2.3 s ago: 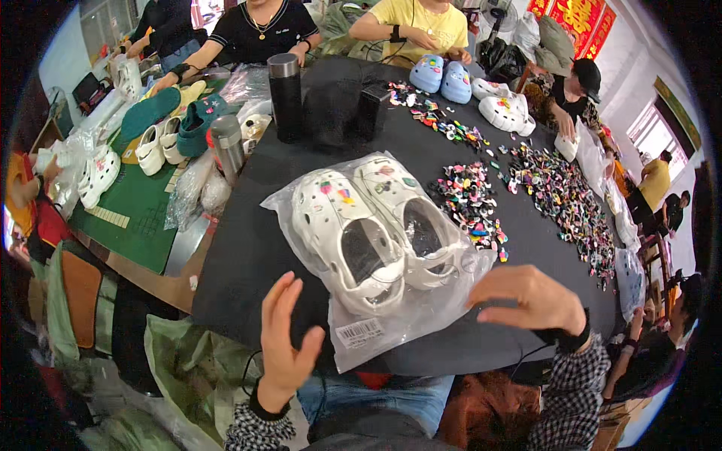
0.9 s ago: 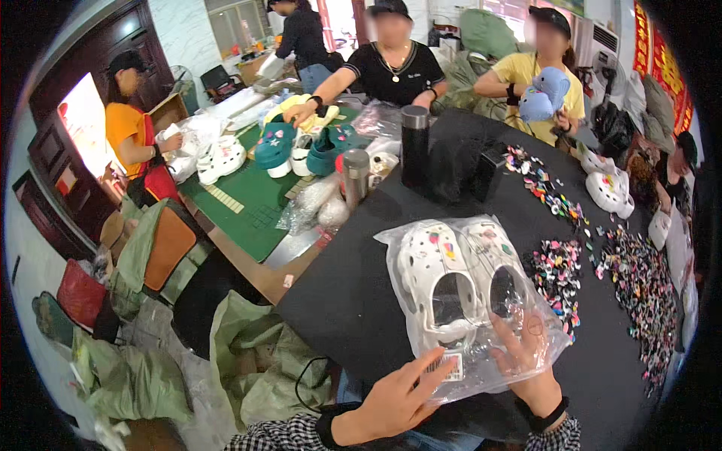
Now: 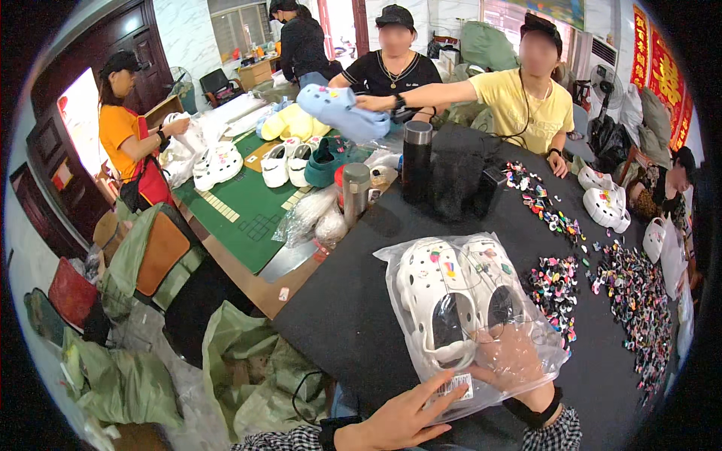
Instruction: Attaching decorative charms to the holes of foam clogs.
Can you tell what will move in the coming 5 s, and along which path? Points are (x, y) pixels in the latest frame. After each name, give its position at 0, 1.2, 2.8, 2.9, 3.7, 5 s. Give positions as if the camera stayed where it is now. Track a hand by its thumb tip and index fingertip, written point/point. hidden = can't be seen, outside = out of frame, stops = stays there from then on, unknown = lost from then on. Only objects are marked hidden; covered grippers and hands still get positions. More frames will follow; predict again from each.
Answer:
pair of cream clogs with charms: (465, 295) (466, 336) (512, 396) (516, 397) (513, 328) (450, 330)
clear plastic bag with barcode: (472, 319) (470, 346) (364, 314) (363, 314) (401, 323) (401, 323)
left hand: (447, 422)/(465, 385) (353, 346)/(361, 326) (282, 243)/(286, 243) (283, 244)/(287, 242) (364, 283)/(363, 249) (426, 400)/(437, 384)
right hand: (473, 370)/(475, 337) (503, 390)/(500, 379) (543, 437)/(549, 435) (545, 439)/(551, 437) (542, 396)/(553, 388) (467, 403)/(455, 375)

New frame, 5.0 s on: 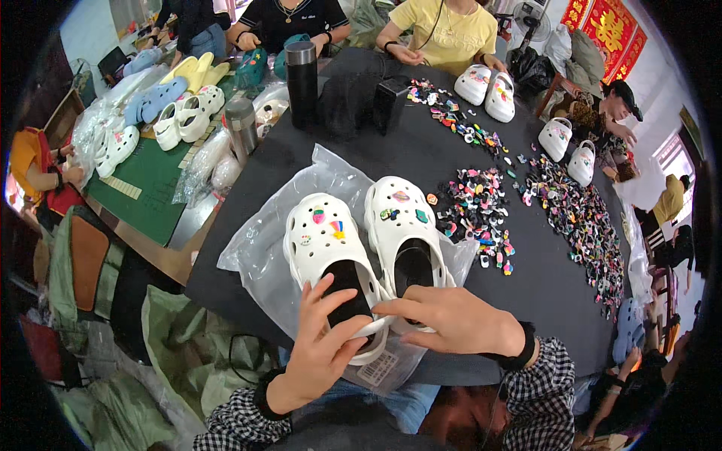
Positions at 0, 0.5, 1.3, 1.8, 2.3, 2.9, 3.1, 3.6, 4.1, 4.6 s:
pair of cream clogs with charms: (367, 257) (362, 255) (207, 253) (147, 174) (123, 170) stops
clear plastic bag with barcode: (322, 259) (322, 259) (322, 259) (322, 259) (338, 244) (342, 255) (351, 261) (388, 226) (451, 189) (423, 190)
left hand: (361, 341)/(365, 322) (362, 341)/(311, 286) (356, 328)/(355, 298) (375, 331)/(376, 318) (364, 324)/(362, 297) (333, 322)/(336, 294) (326, 324)/(331, 298) (352, 346)/(372, 307) (397, 261)/(418, 225) (396, 239)/(414, 220)
right hand: (407, 338)/(382, 309) (390, 330)/(382, 312) (172, 289)/(178, 265) (114, 175)/(124, 165) (138, 164)/(133, 146) (477, 337)/(469, 301) (467, 333)/(464, 296) (504, 208)/(498, 176) (527, 138)/(520, 110) (393, 105)/(407, 79)

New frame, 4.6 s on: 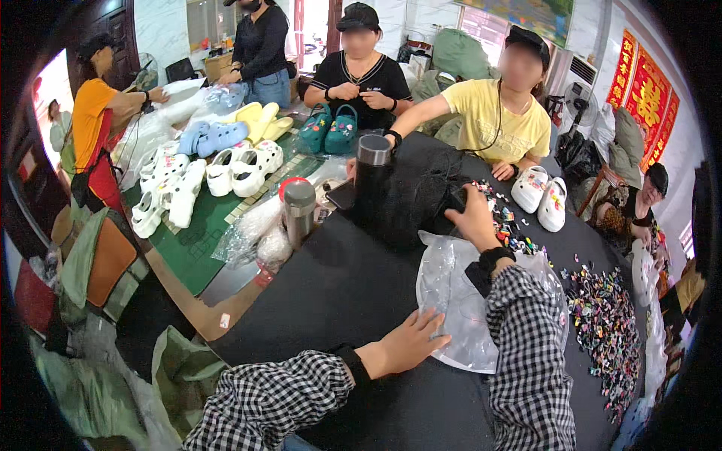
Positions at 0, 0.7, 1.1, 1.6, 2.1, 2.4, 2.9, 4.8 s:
clear plastic bag with barcode: (463, 304) (487, 279) stops
small black box: (457, 203) (438, 205) (464, 220) (452, 224) stops
green woven sack: (186, 378) (186, 378) (186, 378) (186, 378) (186, 378) (186, 378) (208, 394) (224, 391)
left hand: (427, 350)/(448, 335) (379, 346)/(408, 316) (360, 368)/(384, 348) (348, 407)/(372, 381) (311, 430)/(325, 404) (286, 419)/(286, 391) (239, 431)/(227, 414) (264, 401)/(256, 393)
right hand: (448, 212)/(466, 186) (439, 219)/(457, 187) (445, 271)/(448, 252) (517, 364)/(517, 352) (507, 357)/(513, 336) (501, 362)/(507, 337) (514, 374)/(518, 348) (286, 423)/(284, 419)

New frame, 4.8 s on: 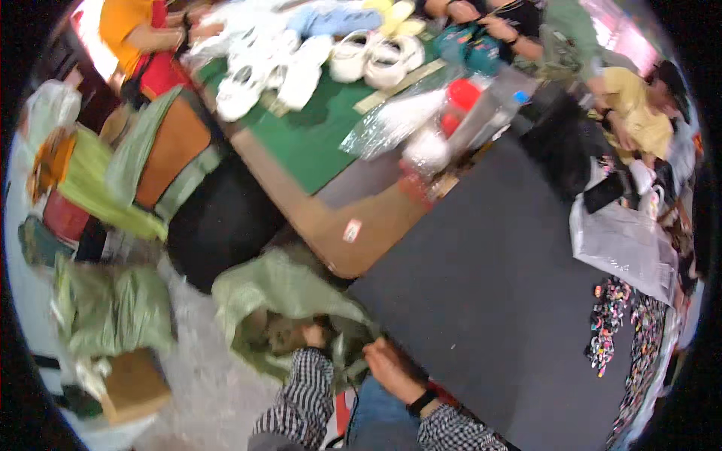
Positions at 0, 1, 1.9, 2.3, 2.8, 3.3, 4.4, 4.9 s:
pair of white clogs with charms: hidden (301, 329) (272, 302) (529, 295) (529, 298) (541, 301) (535, 327) (544, 406)
clear plastic bag printed SLIPPER: hidden (302, 331) (279, 367) (539, 330) (535, 324) (544, 325) (541, 348) (543, 403)
green woven sack: (291, 316) (269, 317) (357, 404) outside stops
left hand: (313, 320)/(305, 310) (278, 318)/(291, 317) (193, 404)/(208, 371) (454, 371)/(449, 321) (477, 407)/(509, 363) (501, 421)/(521, 417) (470, 257)/(468, 238) (502, 317)/(488, 330)
right hand: (357, 359)/(355, 354) (344, 349)/(348, 325) outside/(449, 385) (578, 370)/(580, 334) (573, 372)/(576, 368) (520, 407)/(536, 386) (538, 420)/(553, 394) outside/(566, 436)

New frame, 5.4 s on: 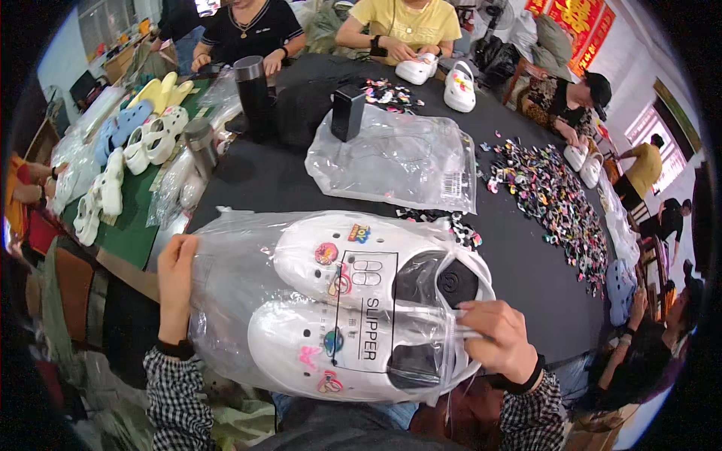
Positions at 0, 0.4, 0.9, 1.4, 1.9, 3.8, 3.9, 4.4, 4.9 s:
pair of white clogs with charms: (367, 304) (386, 304) (389, 314) (385, 306) (374, 310) (392, 289) (394, 289) (424, 307) (423, 310)
clear plastic bag printed SLIPPER: (322, 304) (349, 303) (339, 310) (328, 298) (325, 303) (261, 287) (248, 287) (240, 277) (224, 249)
left hand: (193, 238)/(198, 247) (233, 292)/(229, 273) (214, 271)/(212, 271) (219, 261)/(226, 260) (253, 220)/(256, 223) (181, 275)/(183, 276) (171, 269)/(175, 275) (150, 247)/(147, 238) (109, 221)/(108, 196)
right hand: (463, 350)/(470, 346) (453, 326)/(463, 322) (465, 327)/(480, 323) (494, 323)/(487, 301) (453, 293)/(445, 265) (431, 358)/(433, 336) (433, 359)/(437, 337) (481, 381)/(485, 368) (499, 369)/(500, 337)

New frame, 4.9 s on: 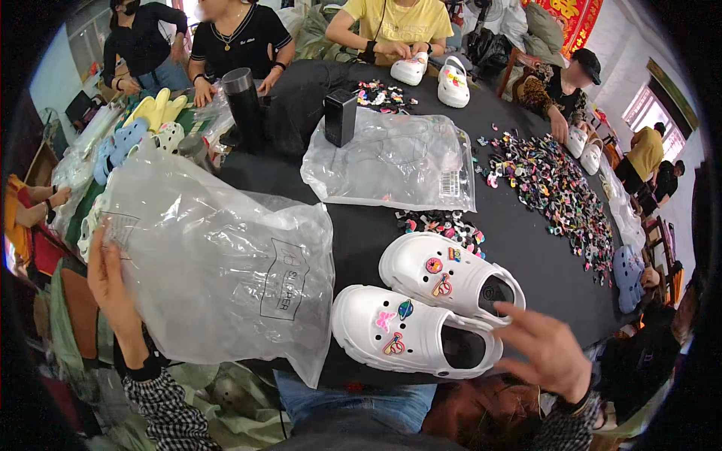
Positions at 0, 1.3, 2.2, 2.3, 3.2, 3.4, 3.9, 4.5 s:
pair of white clogs with charms: (429, 307) (429, 307) (429, 307) (429, 307) (429, 307) (429, 307) (429, 307) (412, 313)
clear plastic bag printed SLIPPER: (220, 265) (423, 146) (390, 168) (390, 167) (384, 155) stops
left hand: (108, 245)/(105, 220) (355, 177)/(349, 137) (350, 202)/(351, 183) (350, 201)/(353, 182) (330, 201)/(322, 174) (336, 201)/(330, 176) (329, 215)/(329, 186) (337, 367)/(312, 310)
right hand: (502, 368)/(501, 336) (489, 145)/(487, 125) (336, 124)/(347, 98) (338, 124)/(347, 98) (334, 130)/(345, 100) (346, 124)/(360, 89) (490, 270)/(483, 248) (452, 344)/(455, 330)

